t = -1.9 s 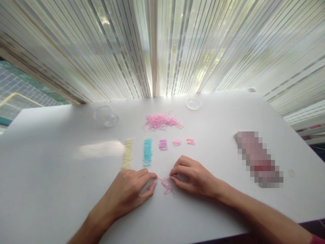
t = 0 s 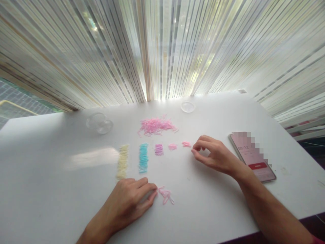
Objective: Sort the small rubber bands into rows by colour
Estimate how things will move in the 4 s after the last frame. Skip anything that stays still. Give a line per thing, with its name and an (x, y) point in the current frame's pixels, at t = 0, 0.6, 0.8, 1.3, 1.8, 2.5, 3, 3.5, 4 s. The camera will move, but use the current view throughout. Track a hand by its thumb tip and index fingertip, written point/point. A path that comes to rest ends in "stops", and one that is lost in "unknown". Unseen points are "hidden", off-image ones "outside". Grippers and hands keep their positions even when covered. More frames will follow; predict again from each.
pink rubber band: hidden hidden hidden (168, 185) (177, 152) (188, 146) stops
right hand: (194, 151)/(196, 155) (169, 199)/(169, 196) (168, 195)/(170, 197) (172, 184)/(170, 186) (181, 152)/(178, 154) (193, 146)/(191, 149) (193, 147)/(191, 150) (193, 148)/(194, 151) (188, 155)/(191, 160)

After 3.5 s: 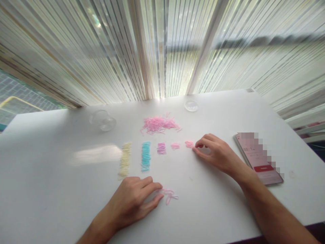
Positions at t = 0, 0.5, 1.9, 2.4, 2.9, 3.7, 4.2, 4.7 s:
pink rubber band: hidden hidden (166, 191) (167, 184) (184, 145) (178, 147) stops
left hand: (159, 193)/(162, 191) (155, 194)/(159, 191) (157, 191)/(158, 198) (156, 188)/(157, 193) (157, 188)/(159, 191) (159, 189)/(160, 191) stops
right hand: (196, 148)/(197, 150) (192, 155)/(194, 160) (169, 192)/(168, 194) (170, 186)/(168, 187) (190, 146)/(187, 145) (184, 148)/(181, 148) (181, 147)/(179, 148) (180, 148)/(178, 149)

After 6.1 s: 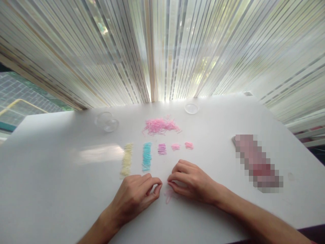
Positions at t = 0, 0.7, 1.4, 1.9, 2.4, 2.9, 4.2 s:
pink rubber band: (166, 183) (190, 148) stops
left hand: (158, 183)/(160, 187) (159, 184)/(160, 183) (160, 185)/(162, 182) (161, 193)/(164, 188) (163, 190)/(163, 194) (163, 190)/(164, 190) (161, 189)/(164, 191)
right hand: (170, 181)/(170, 182) (195, 148)/(193, 146) (190, 147)/(187, 143) (194, 145)/(192, 147) (174, 194)/(170, 191) (174, 189)/(171, 190) (175, 191)/(171, 190)

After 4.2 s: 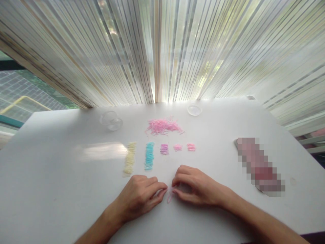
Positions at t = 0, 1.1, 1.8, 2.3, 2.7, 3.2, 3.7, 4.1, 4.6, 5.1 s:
pink rubber band: (171, 188) (184, 156) (182, 158) (195, 150) (194, 150) stops
left hand: (163, 189)/(166, 191) (165, 188)/(166, 188) (165, 188)/(166, 188) (164, 189)/(166, 188) (164, 189)/(166, 188) (168, 199)/(167, 196) (165, 189)/(167, 191) stops
right hand: (176, 192)/(173, 190) (188, 157)/(186, 159) (187, 156)/(185, 159) (199, 148)/(200, 151) (198, 146)/(199, 148) (197, 158)/(197, 162) (202, 150)/(199, 151) (199, 151)/(197, 151) stops

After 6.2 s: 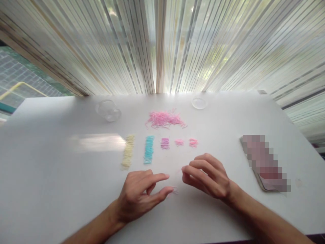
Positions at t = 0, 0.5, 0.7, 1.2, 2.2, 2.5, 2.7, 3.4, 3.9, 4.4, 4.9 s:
pale pink rubber band: hidden (171, 181) (172, 178) (170, 172) (180, 145) (181, 146) (180, 147) (178, 148) (180, 148) (180, 146) (179, 145)
left hand: (170, 186)/(168, 178) (165, 181)/(167, 181) (165, 181)/(167, 180) (162, 174)/(165, 173) (164, 176)/(166, 172) (164, 176)/(166, 173) (164, 176)/(166, 173) (165, 176)/(166, 176) (171, 190)/(171, 184) (170, 190)/(170, 185) (170, 192)/(169, 187)
right hand: (186, 172)/(183, 174) (178, 181)/(174, 180) (178, 177)/(175, 176) (178, 172)/(176, 174) (187, 148)/(183, 148) (188, 146)/(186, 147) (185, 151)/(183, 153) (182, 156)/(176, 152) (186, 156)/(181, 154) (187, 153)/(179, 149) (187, 152)/(178, 149)

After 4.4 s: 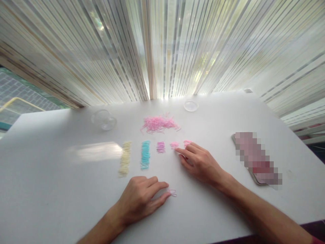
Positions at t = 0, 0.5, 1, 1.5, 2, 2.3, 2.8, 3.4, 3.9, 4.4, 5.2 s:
pale pink rubber band: hidden hidden hidden hidden hidden hidden hidden (171, 187) (172, 184) (174, 151) (173, 150)
left hand: (168, 192)/(168, 188) (168, 195)/(167, 190) (168, 194)/(167, 190) (166, 200)/(167, 192) (163, 194)/(165, 192) (160, 194)/(161, 194) (163, 194)/(162, 193) (163, 190)/(164, 187) (163, 190)/(164, 188) (163, 190)/(164, 189) (158, 195)/(159, 191)
right hand: (181, 155)/(174, 151) (181, 154)/(173, 151) (179, 154)/(172, 150) (178, 178)/(178, 180) (177, 190)/(177, 193) (177, 189)/(176, 192) (174, 192)/(175, 188) (176, 185)/(175, 188) (177, 182)/(176, 186) (182, 152)/(180, 156) (182, 158)/(176, 158)

